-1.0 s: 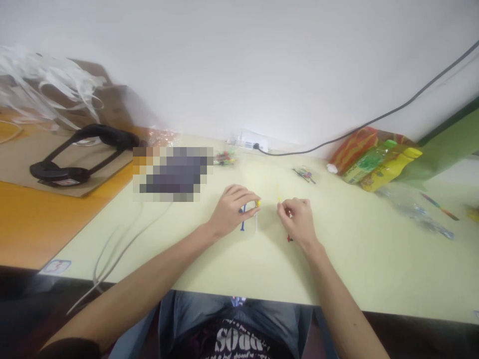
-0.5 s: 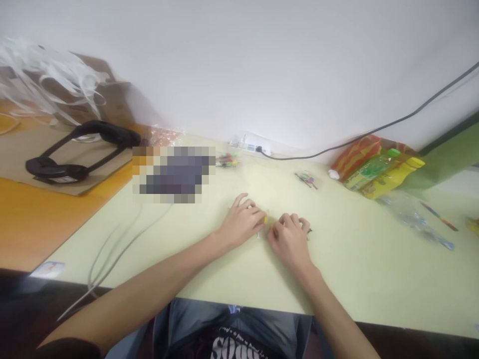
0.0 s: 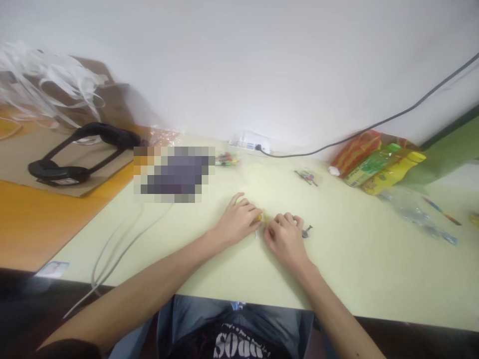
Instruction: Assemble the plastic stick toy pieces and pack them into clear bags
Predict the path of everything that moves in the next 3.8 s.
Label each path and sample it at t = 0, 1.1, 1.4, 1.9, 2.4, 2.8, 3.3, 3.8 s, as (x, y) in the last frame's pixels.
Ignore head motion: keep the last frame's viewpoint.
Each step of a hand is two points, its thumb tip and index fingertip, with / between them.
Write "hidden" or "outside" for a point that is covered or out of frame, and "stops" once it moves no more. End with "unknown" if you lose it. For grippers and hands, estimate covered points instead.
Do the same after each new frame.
yellow plastic stick: (265, 219) (267, 231) stops
red plastic stick: hidden (282, 223) (278, 223) (270, 221) (277, 225) (274, 235) (271, 215) (275, 216)
small red connector piece: hidden hidden hidden (266, 219) (271, 224) (274, 231) (269, 219) (273, 223)
left hand: (260, 222)/(261, 217) (268, 224)/(276, 213) (271, 229)/(282, 219) (269, 224)/(274, 218) (271, 230)/(272, 225) (273, 238)/(278, 231) (269, 226)/(271, 218) (273, 225)/(274, 223)
right hand: (268, 227)/(271, 236) (285, 221)/(285, 218) (270, 226)/(276, 215) (276, 219)/(270, 215) (284, 217)/(284, 212) (284, 220)/(288, 210) (273, 226)/(269, 227) (276, 227)/(275, 236)

